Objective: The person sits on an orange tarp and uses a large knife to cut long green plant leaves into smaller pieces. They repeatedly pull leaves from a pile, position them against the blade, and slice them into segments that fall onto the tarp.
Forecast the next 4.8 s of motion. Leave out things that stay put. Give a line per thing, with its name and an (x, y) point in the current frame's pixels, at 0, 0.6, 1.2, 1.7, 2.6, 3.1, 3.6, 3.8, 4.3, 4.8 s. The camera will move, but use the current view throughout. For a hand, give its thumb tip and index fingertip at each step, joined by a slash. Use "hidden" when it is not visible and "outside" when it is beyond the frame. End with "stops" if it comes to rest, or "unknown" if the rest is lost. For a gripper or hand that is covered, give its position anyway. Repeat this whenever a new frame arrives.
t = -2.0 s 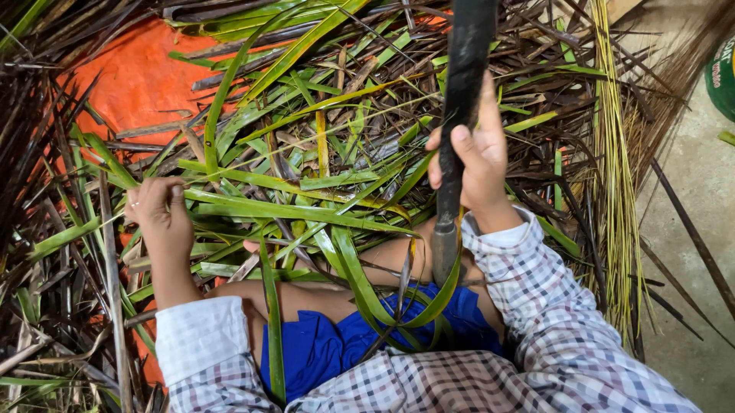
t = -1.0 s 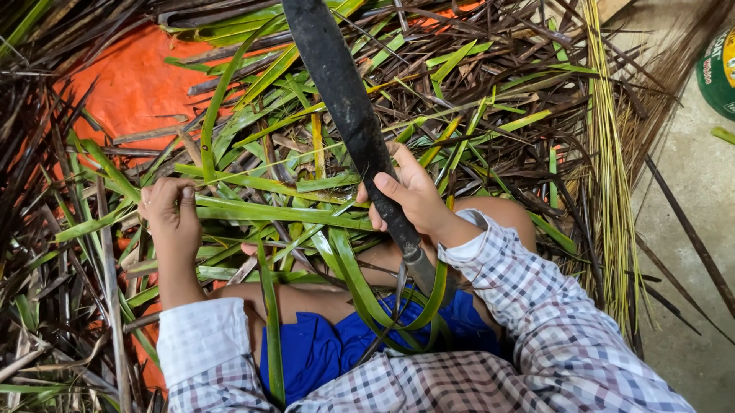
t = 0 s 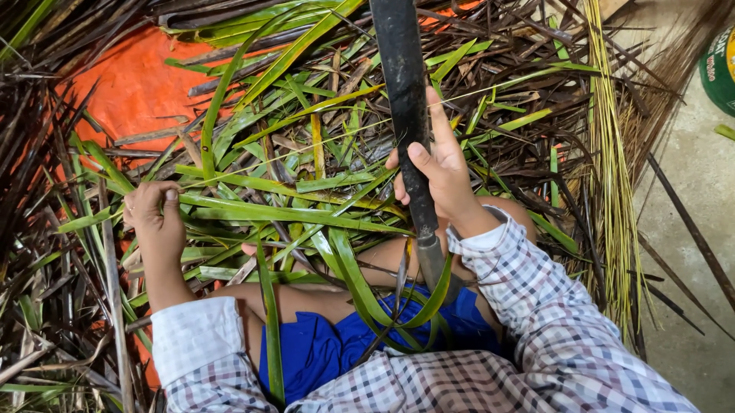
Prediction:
large dark knife: (411, 128) (426, 129) (432, 123) (401, 131) (405, 189) (393, 197) (343, 148) (346, 147) (352, 150) (326, 171)
thin leaf midrib with green end: (270, 161) (246, 158) (204, 154) (105, 142) (207, 187) (51, 200) (269, 133) (301, 158) (317, 160) (308, 174)
left hand: (171, 191)/(183, 193) (141, 197)/(154, 189) (112, 196)/(119, 190) (106, 181)/(105, 170) (204, 212)/(210, 198) (48, 234)/(44, 229) (219, 178)/(222, 172) (266, 180)/(268, 174) (287, 182)/(298, 163) (316, 184)/(310, 191)
right hand: (411, 146)/(433, 91) (425, 138)/(450, 83) (429, 129)/(460, 77) (397, 134)/(397, 115) (395, 147)/(391, 145) (382, 155)/(376, 144) (361, 185)/(362, 119) (363, 177)/(369, 115) (362, 173)/(355, 121) (343, 196)/(327, 151)

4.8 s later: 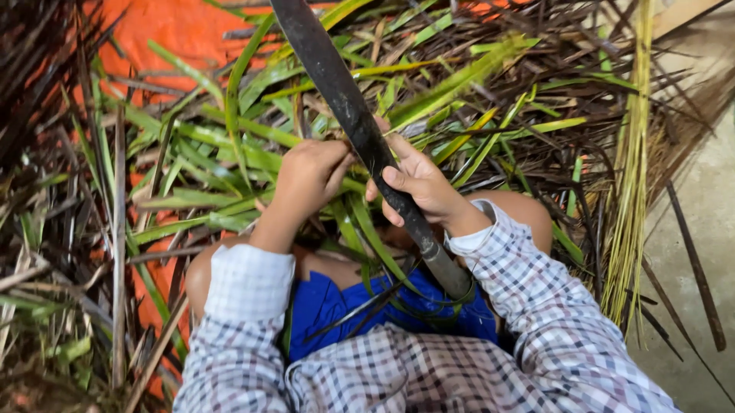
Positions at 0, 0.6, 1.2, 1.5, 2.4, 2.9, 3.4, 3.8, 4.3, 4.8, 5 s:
large dark knife: (369, 143) (349, 162) (349, 163) (407, 132) (335, 172) (333, 168) (418, 121) (417, 119) (441, 112) (410, 119) (339, 146)
thin leaf midrib with green end: (345, 143) (329, 164) (324, 167) (312, 159) (301, 166) (298, 165) (290, 144) (293, 142) (192, 133) (267, 122) (283, 133)
left hand: (351, 156)/(344, 161) (346, 155)/(340, 185) (344, 152)/(342, 180) (325, 158)/(330, 150) (312, 146)/(310, 170) (298, 151)/(307, 170) (298, 139)/(299, 144) (296, 140)/(299, 145) (200, 127)/(202, 128) (266, 127)/(271, 122) (286, 137)/(290, 137)
right hand: (383, 172)/(372, 123) (362, 188)/(357, 136) (361, 187)/(367, 132) (403, 135)/(416, 92) (352, 194)/(332, 175) (352, 191)/(335, 178) (416, 129)/(411, 122) (417, 127)/(414, 122) (443, 113)/(442, 109) (410, 142)/(410, 128) (365, 185)/(356, 167)

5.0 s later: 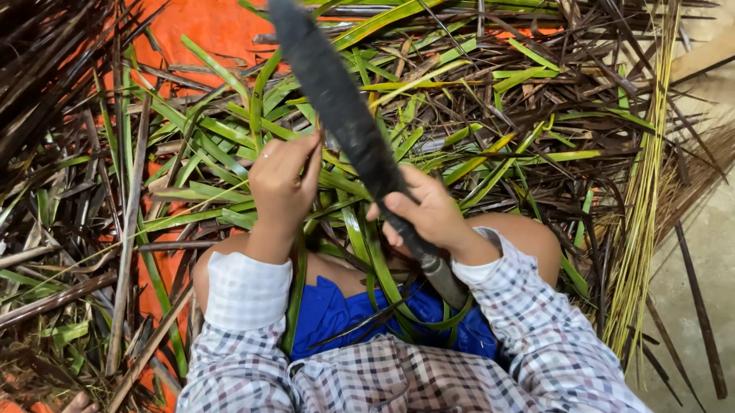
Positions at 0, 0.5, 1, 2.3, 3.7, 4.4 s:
large dark knife: (367, 155) (351, 171) (404, 141) (349, 170) (478, 123) (405, 191)
thin leaf midrib with green end: (316, 138) (316, 162) (328, 153) (316, 163) (284, 120) (376, 139)
left hand: (318, 141)/(323, 142) (312, 160)/(325, 167) (325, 154)/(330, 153) (315, 158)/(327, 167) (272, 128)/(274, 127) (322, 154)/(319, 156)
right hand: (389, 194)/(381, 177) (374, 206)/(357, 193) (414, 180)/(406, 164) (370, 202)/(353, 186) (476, 124)/(479, 117) (401, 160)/(426, 126)

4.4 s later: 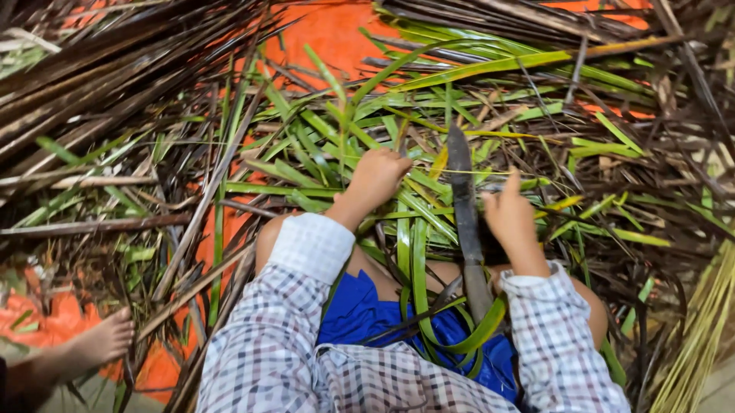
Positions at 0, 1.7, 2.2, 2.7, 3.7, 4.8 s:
left hand: (406, 171)/(402, 173) (353, 139)/(355, 138) (397, 197)/(397, 178) stops

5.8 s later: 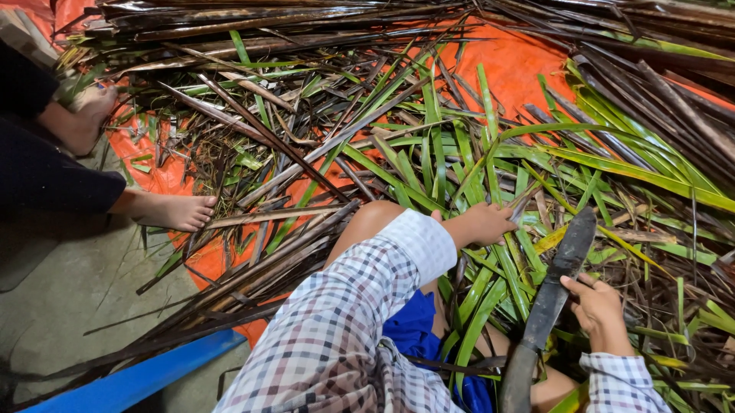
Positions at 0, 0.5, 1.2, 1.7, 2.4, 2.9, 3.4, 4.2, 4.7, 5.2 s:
large dark knife: (547, 307) (542, 291) (527, 281) (547, 273) (649, 288) (633, 277) (590, 251) (510, 222) (522, 224) (523, 222)
long yellow-green palm leaf: (657, 179) (657, 179) (657, 179) (657, 179) (657, 179) outside outside outside outside outside
left hand: (503, 244)/(519, 225) (547, 232)/(536, 210) (540, 234)/(537, 241) (556, 219)/(552, 223) (557, 137)/(562, 128) (586, 125)/(597, 125) (591, 175)/(578, 182) (525, 221)/(536, 220) (535, 224)/(545, 230) (527, 212)/(536, 224)
right hand: (564, 280)/(576, 274) (554, 274)/(570, 265) (557, 266)/(539, 267) (569, 263)/(553, 249) (657, 286)/(661, 281) (645, 264)/(633, 264) (595, 257)/(589, 245) (521, 220)/(548, 209) (528, 228)/(555, 212) (529, 233)/(553, 215)

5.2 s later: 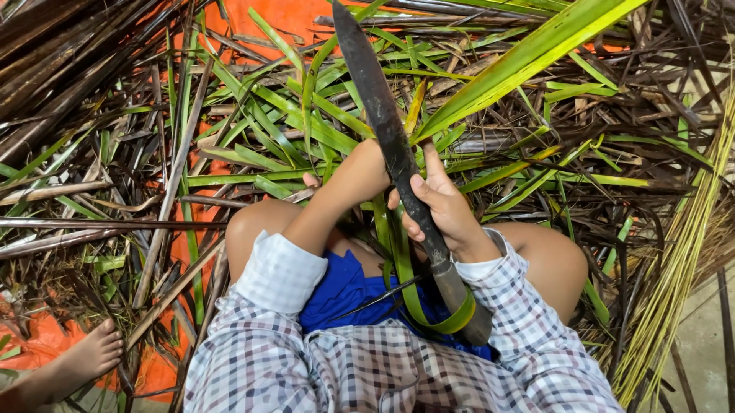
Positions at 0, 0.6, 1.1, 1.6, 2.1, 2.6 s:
large dark knife: (403, 174) (403, 174) (404, 181) (406, 181) (455, 160) (458, 154)
long yellow-green palm leaf: (534, 52) (492, 59) (478, 60) (490, 63) (498, 81) (520, 75)
left hand: (404, 157)/(419, 159) (400, 146)/(406, 144) (400, 141)/(411, 135) (397, 143)/(408, 145) (384, 151)/(392, 151) (374, 155)/(386, 145)
right hand: (416, 178)/(425, 142) (414, 180)/(419, 137) (410, 178)/(415, 137) (412, 177)/(418, 135) (461, 152)/(482, 115) (464, 150)/(484, 110)

